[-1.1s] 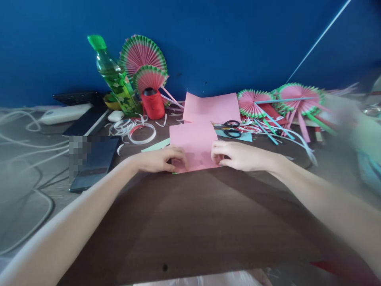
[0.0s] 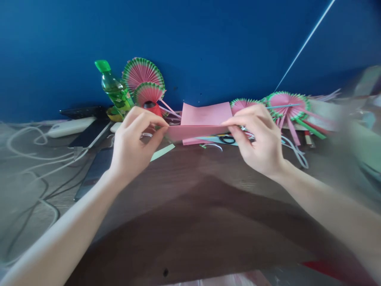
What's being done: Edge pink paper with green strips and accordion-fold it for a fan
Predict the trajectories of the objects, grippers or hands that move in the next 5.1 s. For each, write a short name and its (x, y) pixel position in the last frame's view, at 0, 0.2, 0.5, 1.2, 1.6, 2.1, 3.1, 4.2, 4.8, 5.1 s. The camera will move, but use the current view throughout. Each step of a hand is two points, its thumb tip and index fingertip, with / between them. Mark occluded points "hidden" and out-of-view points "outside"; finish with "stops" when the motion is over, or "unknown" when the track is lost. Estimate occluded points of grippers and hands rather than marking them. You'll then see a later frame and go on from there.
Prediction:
pink paper sheet with green edges: (198, 132) (200, 146) (198, 184) (204, 204) stops
left hand: (164, 127)/(166, 129) (166, 126)/(165, 126) (172, 135)/(172, 136) (186, 164)/(182, 165) (179, 165)/(182, 166) (178, 164)/(183, 165) (177, 162)/(182, 164) (181, 171)/(184, 172) (183, 171)/(186, 169) (184, 170)/(183, 173)
right hand: (234, 125)/(221, 127) (244, 118)/(231, 119) (217, 136)/(212, 130) (204, 162)/(206, 162) (208, 161)/(205, 164) (214, 159)/(206, 164) (218, 157)/(210, 163) (220, 165)/(215, 169) (213, 168)/(205, 164) (221, 170)/(215, 174)

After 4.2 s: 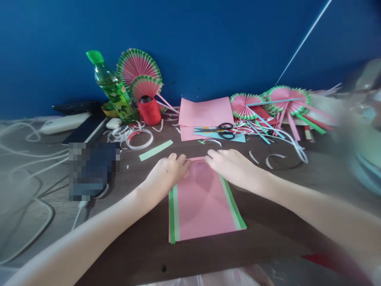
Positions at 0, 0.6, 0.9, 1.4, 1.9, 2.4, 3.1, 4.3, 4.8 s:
pink paper sheet with green edges: (202, 199) (203, 199) (203, 199) (198, 197) (199, 193) (185, 117) (188, 138) (189, 146) (189, 146)
left hand: (179, 167)/(182, 168) (181, 167)/(184, 166) (182, 166)/(180, 169) (184, 161)/(184, 163) (183, 155)/(189, 155) (166, 134)/(171, 130) (182, 158)/(180, 161) (183, 162)/(185, 161) (184, 164)/(186, 162)
right hand: (219, 160)/(214, 165) (212, 164)/(203, 160) (220, 166)/(214, 170) (208, 156)/(207, 158) (210, 155)/(208, 159) (218, 131)/(211, 131) (205, 158)/(200, 158) (207, 158)/(210, 157) (207, 160)/(213, 159)

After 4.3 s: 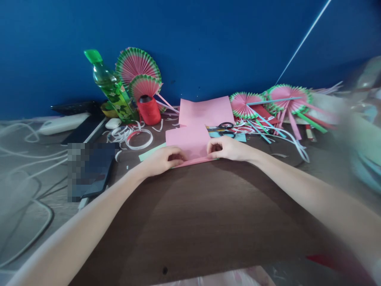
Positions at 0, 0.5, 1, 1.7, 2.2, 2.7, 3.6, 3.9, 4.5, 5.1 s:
left hand: (183, 162)/(185, 161) (184, 164)/(187, 162) (185, 164)/(190, 162) (178, 163)/(195, 165) (181, 163)/(194, 165) (178, 164)/(189, 163) (178, 167)/(181, 166) (178, 166)/(176, 168) (177, 161)/(178, 161) (186, 155)/(184, 145)
right hand: (208, 158)/(211, 157) (208, 160)/(214, 159) (207, 160)/(213, 158) (209, 160)/(200, 164) (209, 161)/(201, 166) (213, 159)/(199, 164) (214, 159)/(201, 164) (213, 159)/(201, 163) (200, 165)/(197, 152) (202, 154)/(199, 149)

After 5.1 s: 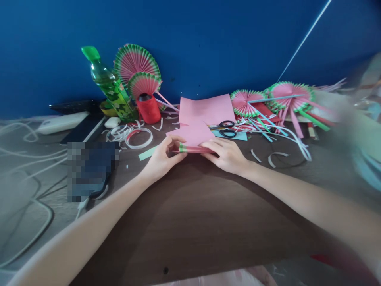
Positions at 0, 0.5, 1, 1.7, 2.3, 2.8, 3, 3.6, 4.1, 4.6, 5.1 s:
pink paper sheet with green edges: (192, 137) (192, 138) (193, 138) (194, 140) (194, 139) (194, 141) (194, 139) (193, 135) (199, 152) (211, 185) (200, 185)
left hand: (186, 154)/(184, 144) (187, 154)/(185, 143) (187, 154)/(185, 142) (185, 153)/(186, 138) (180, 151)/(181, 140) (185, 156)/(188, 150) (185, 157)/(184, 156) (180, 150)/(180, 153) (179, 135)/(176, 139) (181, 151)/(180, 151) (174, 154)/(170, 156)
right hand: (203, 153)/(200, 148) (204, 150)/(202, 150) (205, 146)/(203, 150) (203, 151)/(202, 152) (205, 149)/(198, 145) (204, 154)/(195, 151) (203, 157)/(195, 155) (209, 147)/(204, 148) (213, 136)/(209, 140) (210, 144)/(209, 144) (211, 152)/(209, 154)

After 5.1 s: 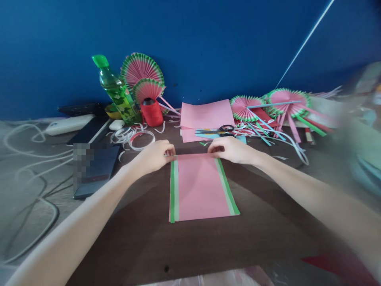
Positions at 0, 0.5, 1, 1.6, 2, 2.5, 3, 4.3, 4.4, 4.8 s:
pink paper sheet with green edges: (201, 187) (202, 188) (203, 189) (204, 191) (204, 192) (205, 192) (204, 193) (190, 127) (193, 139) (195, 149)
left hand: (176, 156)/(172, 158) (174, 159)/(175, 158) (173, 159)/(176, 161) (176, 161)/(179, 164) (182, 164)/(183, 168) (179, 174)/(188, 161) (186, 162)/(187, 164) (176, 144)/(178, 144) (177, 147)/(179, 149) (184, 158)/(182, 158)
right hand: (211, 155)/(210, 156) (211, 156)/(209, 157) (215, 155)/(211, 158) (215, 155)/(211, 161) (215, 163)/(210, 165) (218, 166)/(199, 158) (207, 158)/(205, 162) (213, 140)/(211, 141) (211, 143)/(209, 145) (211, 155)/(215, 156)

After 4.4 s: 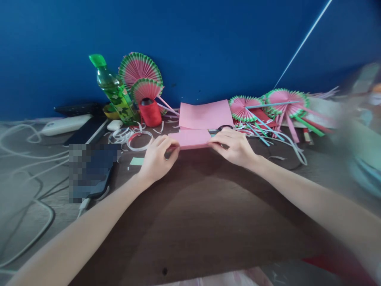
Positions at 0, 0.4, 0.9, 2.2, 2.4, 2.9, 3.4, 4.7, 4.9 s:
pink paper sheet with green edges: (192, 140) (194, 149) (194, 151) stops
left hand: (176, 147)/(178, 149) (183, 159)/(181, 159) (179, 160)/(184, 160) (180, 169)/(180, 169) (180, 170)/(180, 169) (181, 170)/(180, 169) (181, 170)/(179, 170) (177, 169)/(191, 173) (178, 169)/(188, 175)
right hand: (210, 143)/(208, 145) (210, 155)/(214, 156) (212, 162)/(219, 162) (210, 165)/(217, 162) (210, 165)/(217, 162) (211, 166)/(216, 162) (211, 166)/(216, 162) (215, 165)/(198, 169) (214, 165)/(200, 171)

